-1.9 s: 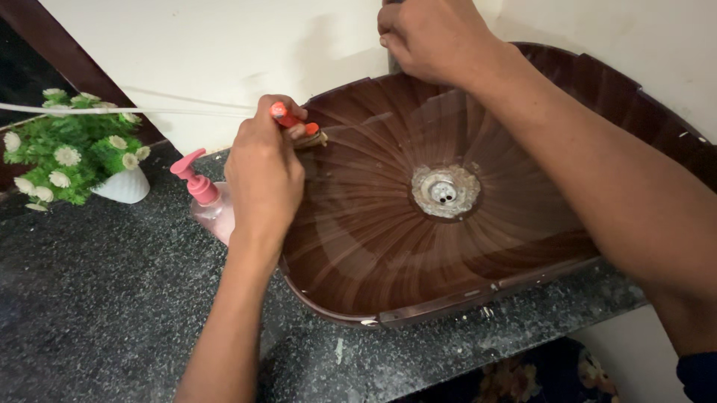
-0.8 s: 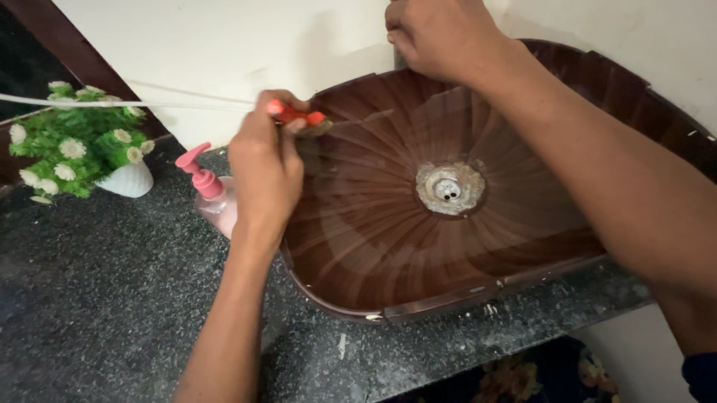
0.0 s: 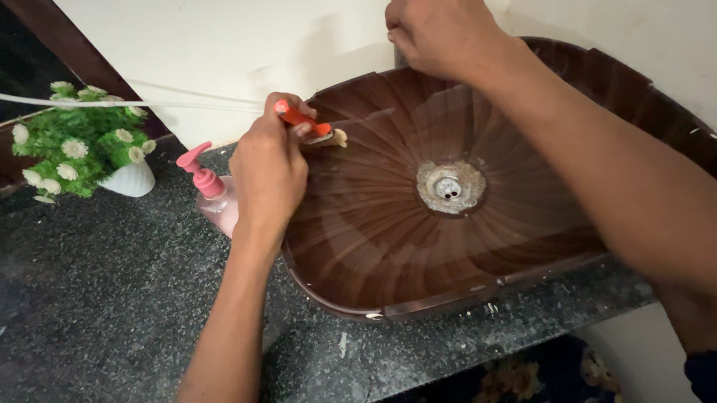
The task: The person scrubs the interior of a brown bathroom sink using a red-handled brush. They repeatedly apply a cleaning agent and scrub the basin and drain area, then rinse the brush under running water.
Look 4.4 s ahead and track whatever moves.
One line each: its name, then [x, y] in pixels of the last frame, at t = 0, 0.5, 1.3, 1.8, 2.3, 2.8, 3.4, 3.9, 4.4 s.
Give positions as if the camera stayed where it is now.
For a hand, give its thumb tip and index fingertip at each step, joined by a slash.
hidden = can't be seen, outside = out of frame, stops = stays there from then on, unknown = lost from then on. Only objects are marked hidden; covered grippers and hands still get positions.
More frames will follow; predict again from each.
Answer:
red-handled paintbrush: [316, 127] [325, 123] [338, 117] [317, 124] [333, 109] [314, 100] [317, 109] [339, 116] [344, 131]
left hand: [293, 128]/[298, 110] [303, 139]/[305, 121] [274, 131]/[275, 102] [268, 122]/[283, 138] [273, 123]/[285, 144] [273, 126]/[285, 147] [277, 123]/[288, 145] [273, 124]/[286, 146] outside
right hand: [394, 36]/[399, 30] [297, 148]/[271, 110] [315, 97]/[314, 88] [310, 112]/[306, 95] [322, 83]/[320, 69] [316, 77]/[314, 64] [314, 95]/[312, 81] [313, 108]/[323, 80] [341, 149]/[344, 128]

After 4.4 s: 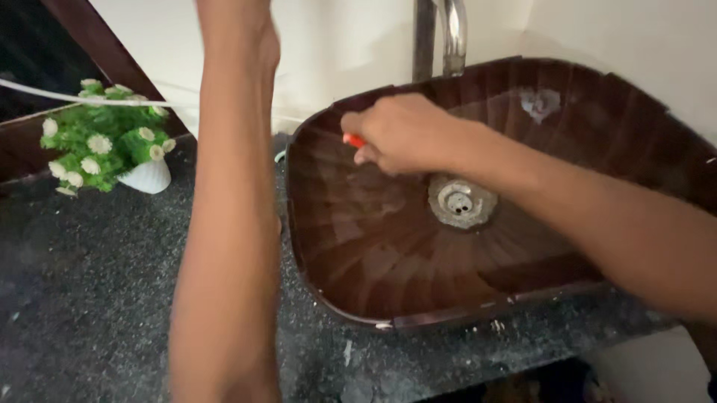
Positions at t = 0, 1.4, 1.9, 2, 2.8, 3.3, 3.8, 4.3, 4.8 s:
red-handled paintbrush: [363, 143] [357, 147] [469, 141] [463, 137] [377, 129] [373, 124] [367, 114] [378, 114] [381, 123]
right hand: [358, 160]/[363, 140] [380, 161]/[362, 139] [353, 156]/[347, 148] [362, 158]/[356, 152] [361, 119]/[356, 105] [360, 108]/[357, 106] [354, 97]/[350, 85] [378, 89]/[376, 76] [381, 103]/[381, 85]

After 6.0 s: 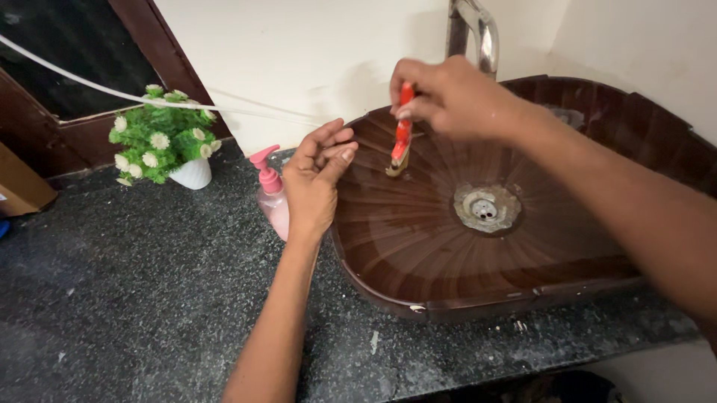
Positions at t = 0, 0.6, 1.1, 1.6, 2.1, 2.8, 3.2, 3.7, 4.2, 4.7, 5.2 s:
red-handled paintbrush: [402, 134] [409, 137] [390, 136] [382, 138] [383, 136] [407, 158] [460, 150] [442, 161] [433, 173] [446, 149] [443, 160]
left hand: [349, 151]/[340, 123] [343, 155]/[338, 134] [354, 169]/[351, 128] [361, 151]/[359, 154] [350, 146]/[354, 159] [316, 144]/[344, 159] [326, 148]/[347, 163] [312, 144]/[345, 141] [334, 155]/[340, 139] [343, 157]/[347, 145] [347, 161]/[350, 150]
right hand: [403, 108]/[397, 102] [402, 114]/[399, 105] [397, 117]/[392, 106] [392, 110]/[387, 100] [394, 104]/[392, 98] [436, 156]/[437, 150] [474, 148]/[479, 141] [458, 151]/[465, 146] [446, 163]/[441, 155] [450, 151]/[459, 135] [460, 151]/[459, 150]

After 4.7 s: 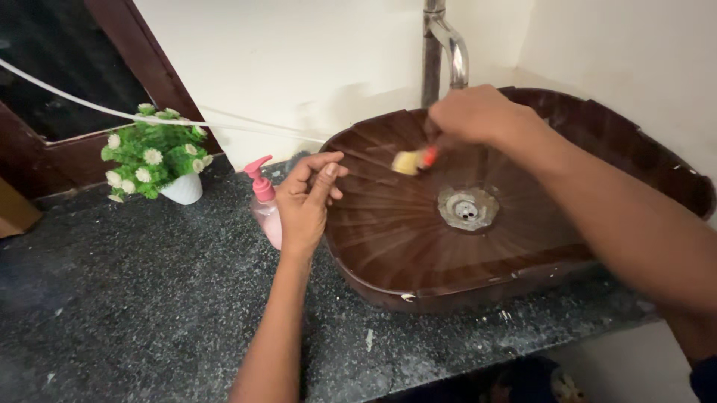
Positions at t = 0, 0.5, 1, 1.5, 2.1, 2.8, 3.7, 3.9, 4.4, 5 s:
red-handled paintbrush: [428, 157] [426, 167] [415, 148] [364, 159] [364, 165] [403, 162] [414, 159] [359, 158] [355, 174] [349, 192]
left hand: [333, 168]/[336, 156] [337, 170]/[339, 160] [337, 170]/[342, 161] [333, 169]/[341, 167] [325, 169]/[342, 169] [322, 167]/[339, 168] [313, 170]/[330, 173] [310, 170]/[329, 174] [325, 172]/[326, 166] [329, 175]/[327, 168]
right hand: [432, 159]/[439, 143] [441, 157]/[440, 157] [422, 146]/[418, 133] [362, 152]/[362, 142] [361, 144]/[363, 141] [385, 124]/[393, 120] [395, 122]/[405, 117] [361, 120]/[361, 118] [357, 186]/[355, 175] [360, 189]/[354, 188]

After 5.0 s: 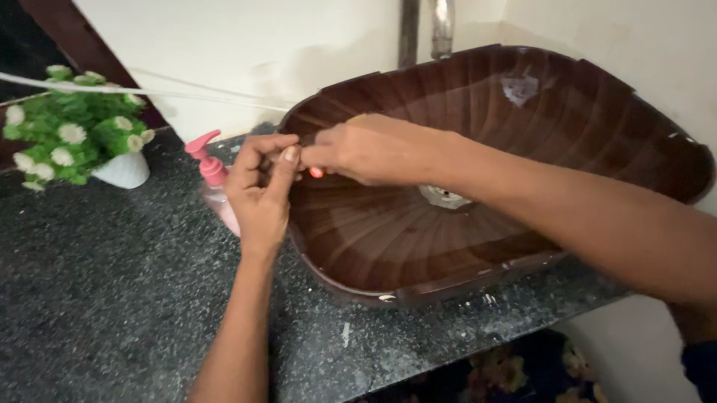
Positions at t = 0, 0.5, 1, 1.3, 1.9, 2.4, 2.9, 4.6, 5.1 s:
red-handled paintbrush: [318, 171] [342, 156] [341, 146] [396, 131] [383, 146] [394, 142] [374, 132] hidden [412, 140]
left hand: [292, 152]/[290, 143] [292, 148]/[289, 138] [295, 153]/[294, 143] [289, 150]/[295, 145] [287, 144]/[298, 145] [290, 143]/[300, 143] [287, 145]/[297, 147] [299, 135]/[294, 139] [305, 135]/[301, 140]
right hand: [331, 167]/[325, 166] [351, 165]/[349, 152] [330, 128]/[335, 121] [374, 130]/[374, 118] [347, 131]/[352, 124] [361, 127]/[364, 118] [354, 99]/[356, 93] unknown

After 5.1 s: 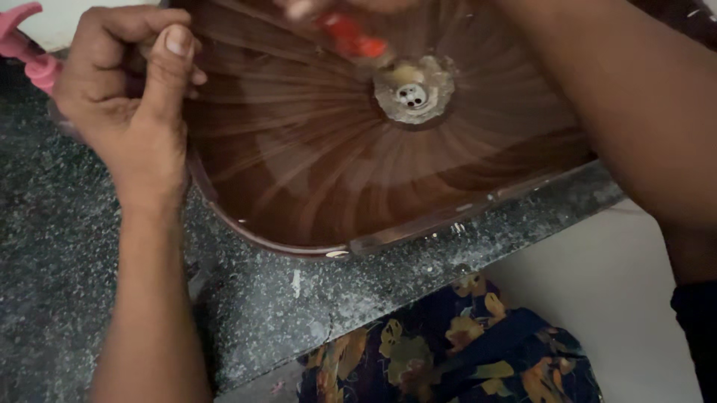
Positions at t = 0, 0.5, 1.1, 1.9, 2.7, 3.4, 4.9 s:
red-handled paintbrush: [353, 39] [321, 45] [351, 8] outside [336, 24] [253, 74] [277, 40]
left hand: [176, 23]/[174, 34] [190, 49]/[187, 43] [167, 40]/[173, 34] [142, 37]/[173, 38] [142, 35]/[171, 38] [139, 36]/[170, 40] [136, 33]/[169, 35]
right hand: [318, 38]/[320, 37] [292, 1]/outside outside [315, 41]/[298, 33] [305, 16]/outside outside outside

